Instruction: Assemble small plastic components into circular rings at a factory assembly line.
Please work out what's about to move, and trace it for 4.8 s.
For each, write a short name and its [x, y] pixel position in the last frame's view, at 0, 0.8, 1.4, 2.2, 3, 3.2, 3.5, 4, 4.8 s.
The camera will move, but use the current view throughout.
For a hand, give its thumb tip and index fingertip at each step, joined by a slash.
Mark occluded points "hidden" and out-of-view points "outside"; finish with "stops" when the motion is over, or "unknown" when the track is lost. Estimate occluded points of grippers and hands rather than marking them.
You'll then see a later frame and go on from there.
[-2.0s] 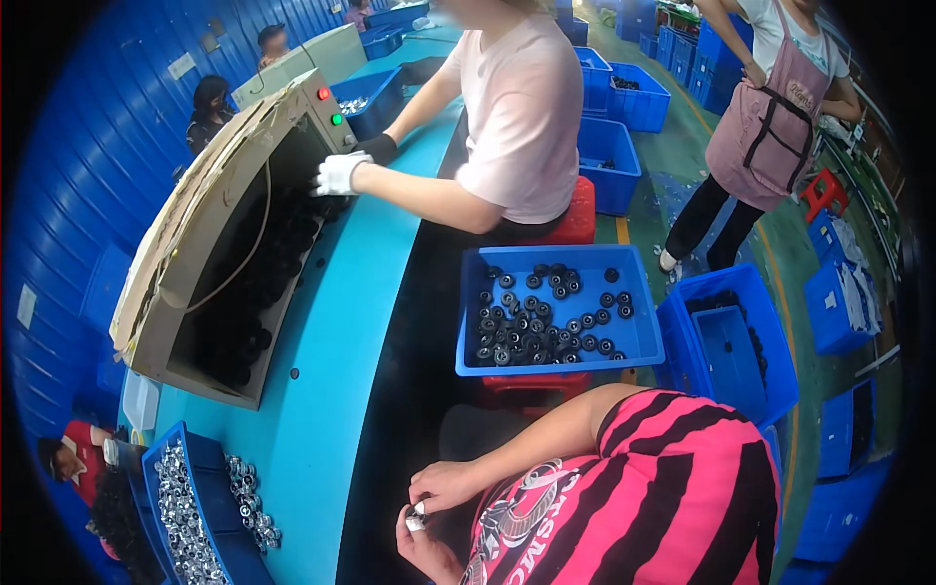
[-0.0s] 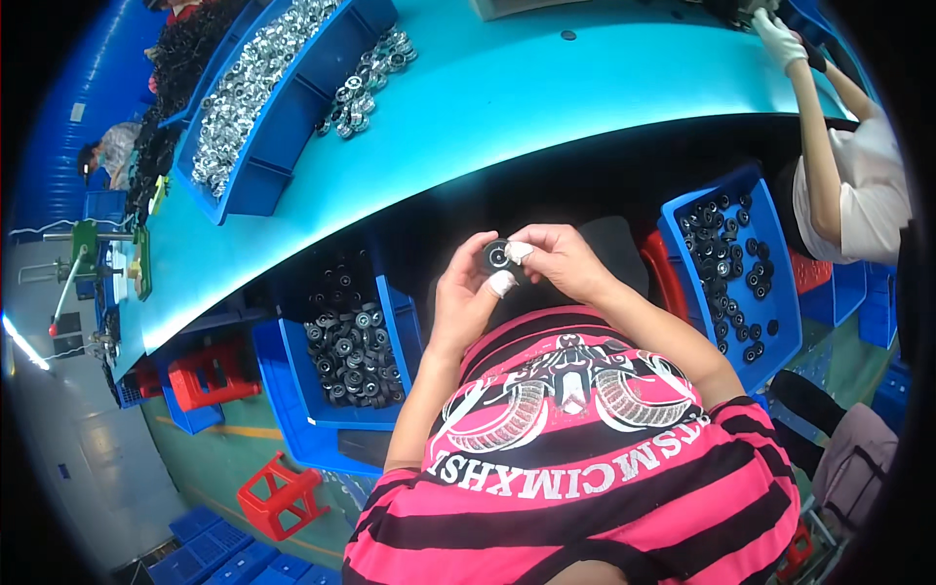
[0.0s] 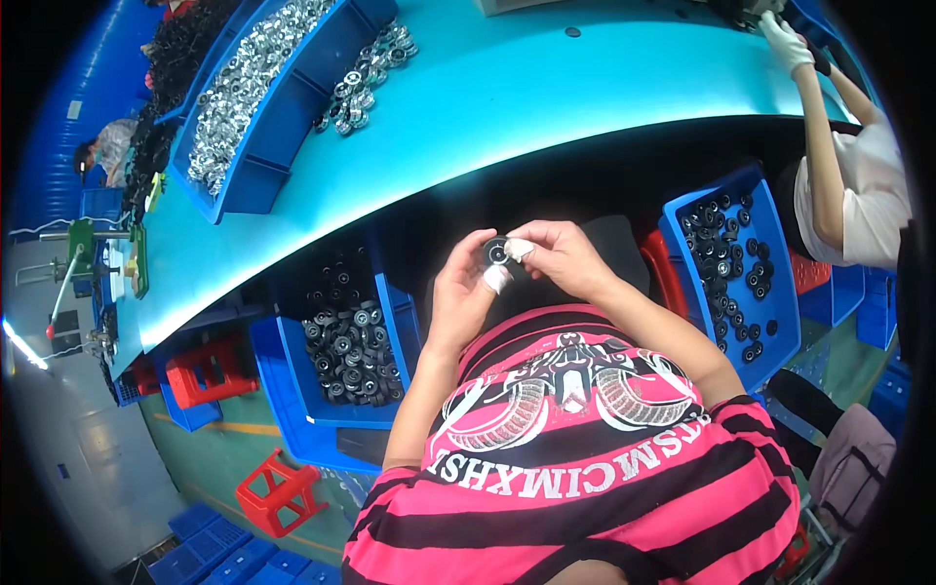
black toy wheel with chrome hub: [497, 252] [515, 259] [509, 263] hidden hidden hidden hidden hidden hidden
left hand: [507, 270]/[494, 236] [524, 276]/[507, 243] [521, 280]/[500, 246] [370, 304]/[361, 288] [488, 160]/[486, 149] [490, 157]/[488, 147] [491, 156]/[489, 147] [490, 152]/[487, 147] [405, 173]/[436, 136]
right hand: [514, 246]/[504, 249] [529, 246]/[516, 243] [523, 247]/[511, 247] outside outside outside outside outside [475, 129]/[453, 116]

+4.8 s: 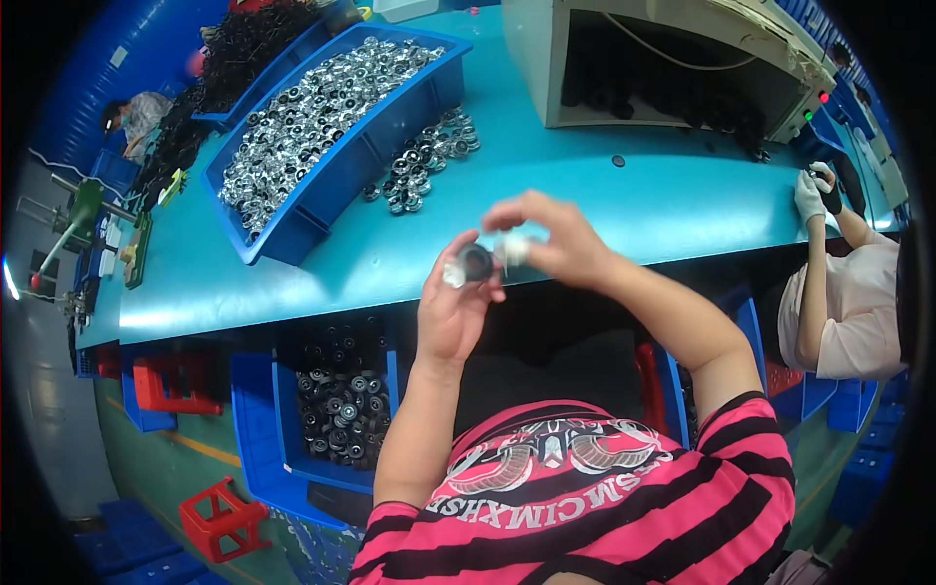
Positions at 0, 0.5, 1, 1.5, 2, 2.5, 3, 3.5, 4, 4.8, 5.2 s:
black rubber tire ring: [474, 263] [469, 317] [489, 319] [496, 332] [497, 342] [511, 339] [518, 342] [516, 341] [511, 342] [517, 340] [522, 338]
chrome plastic wheel hub: hidden hidden hidden hidden [549, 323] [543, 337] [529, 348] [522, 346] [512, 344] [515, 341] [522, 338]
left hand: [445, 259]/[472, 232] [432, 304]/[478, 283] [452, 305]/[498, 287] [459, 320]/[504, 302] [523, 349]/[495, 322] [503, 342]/[515, 318] [514, 347]/[524, 322] [525, 348]/[527, 325] [516, 343]/[515, 327] [518, 341]/[521, 323] [533, 353]/[523, 315]
right hand: [506, 234]/[491, 220] [441, 144]/[444, 123] [457, 154]/[448, 145] [457, 153]/[451, 132] [555, 332]/[550, 308] [548, 348]/[545, 327] [540, 357]/[534, 342] [538, 354]/[533, 341] [529, 354]/[524, 337] [536, 343]/[524, 326] [542, 336]/[528, 325]

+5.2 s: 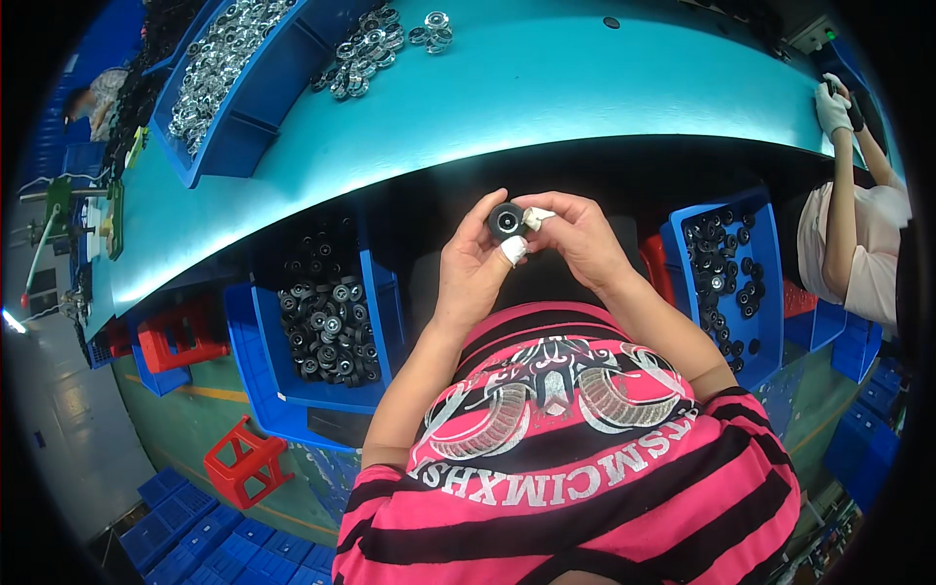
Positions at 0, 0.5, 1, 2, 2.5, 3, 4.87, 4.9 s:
black rubber tire ring: [506, 221] [507, 227] [290, 305] hidden hidden hidden hidden hidden
black rubber tire ring: hidden hidden hidden hidden [531, 60] [474, 178] [435, 220] [436, 218]
chrome plastic wheel hub: hidden hidden hidden hidden hidden hidden [461, 91] [470, 108]
left hand: [519, 238]/[505, 193] [516, 246]/[509, 206] [301, 311]/[287, 290] [436, 133]/[441, 118] [469, 130]/[457, 96] [481, 205]/[458, 155] [397, 219]/[457, 196] [397, 219]/[457, 196]
right hand: [531, 217]/[513, 205] [522, 229]/[506, 210] outside outside [539, 94]/[529, 36] [501, 205]/[465, 154] [467, 97]/[459, 65] [477, 123]/[467, 89]

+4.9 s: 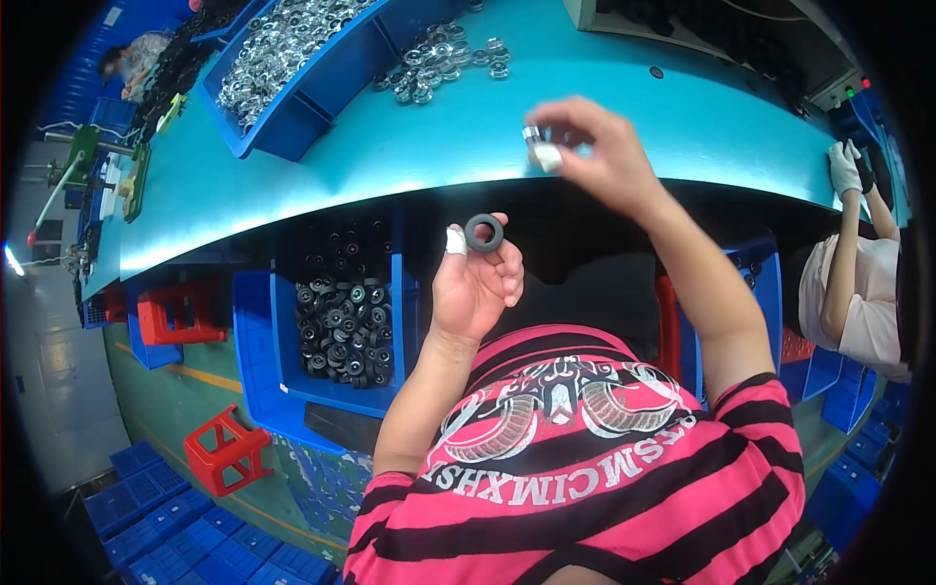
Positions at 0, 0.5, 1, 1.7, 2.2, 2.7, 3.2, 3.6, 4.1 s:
black rubber tire ring: [483, 233] [504, 237] [507, 240] [509, 244] [506, 244] [514, 253] [515, 254] [518, 254] [531, 252]
chrome plastic wheel hub: [532, 136] [546, 239] [554, 241] [565, 243] [560, 252] [564, 244] [561, 248] stops
left hand: [445, 228]/[506, 215] [461, 225]/[525, 224] [466, 226]/[528, 224] [473, 236]/[527, 227] [477, 240]/[521, 225] [538, 266]/[505, 234] [532, 265]/[508, 238] [535, 271]/[510, 240] [542, 275]/[525, 234]
right hand: [537, 151]/[531, 118] [549, 257]/[542, 226] [556, 258]/[549, 226] [561, 264]/[562, 229] [562, 271]/[568, 237] [564, 262]/[569, 232] [560, 266]/[565, 235] stops

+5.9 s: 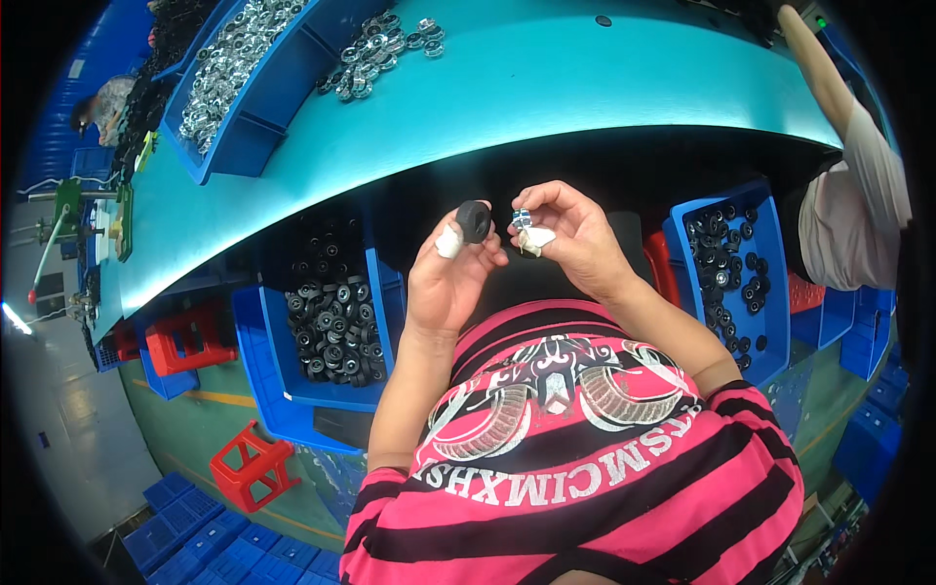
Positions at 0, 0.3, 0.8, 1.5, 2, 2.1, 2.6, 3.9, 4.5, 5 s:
black rubber tire ring: [474, 221] [486, 225] [491, 226] [493, 223] [492, 227] [495, 226] [505, 230] [509, 235] [515, 282] [450, 272]
chrome plastic wheel hub: [521, 219] [518, 218] [513, 223] [494, 228] [492, 228] hidden hidden [509, 235] [515, 282] [450, 272]
left hand: [457, 230]/[484, 203] [448, 223]/[492, 197] [461, 227]/[492, 198] [494, 229]/[496, 202] [497, 227]/[495, 204] [498, 226]/[496, 203] [501, 227]/[507, 212] [525, 255]/[511, 212] [520, 303]/[516, 267] [459, 286]/[442, 260]
right hand: [528, 237]/[524, 206] [527, 238]/[521, 206] [520, 247]/[519, 214] [519, 244]/[510, 197] [514, 245]/[502, 213] [516, 243]/[503, 212] [520, 244]/[512, 219] [535, 225]/[519, 217] [519, 284]/[518, 270] [521, 284]/[515, 275]

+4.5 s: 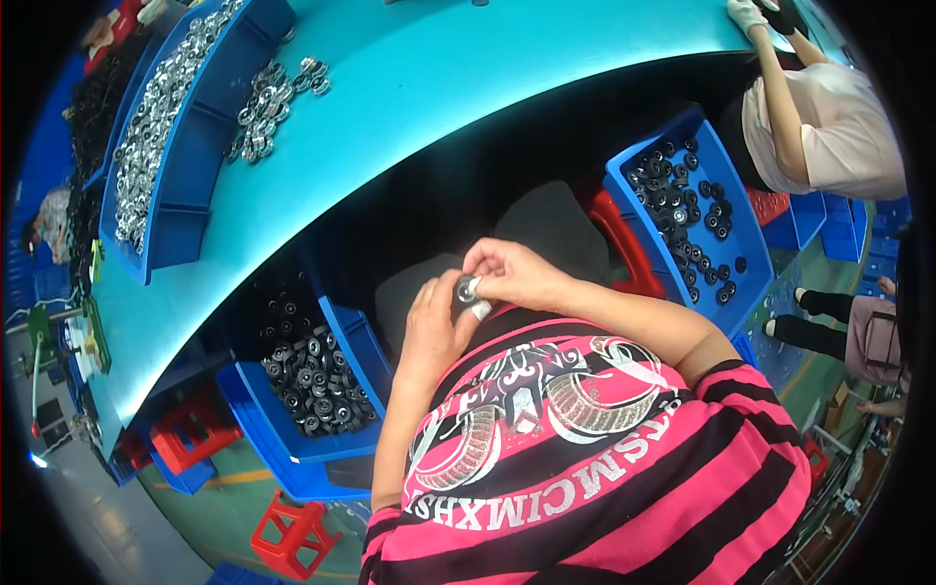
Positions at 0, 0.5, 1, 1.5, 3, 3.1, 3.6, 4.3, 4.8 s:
black rubber tire ring: [467, 290] [400, 300] [269, 383] hidden hidden hidden hidden hidden hidden
chrome plastic wheel hub: [467, 290] [400, 300] hidden hidden hidden hidden hidden hidden hidden
left hand: [478, 308]/[462, 275] [413, 311]/[388, 291] [273, 382]/[251, 383] [474, 253]/[478, 247] [458, 248]/[461, 232] [461, 249]/[465, 232] [448, 244]/[452, 229] [452, 251]/[458, 236] [468, 243]/[474, 227]

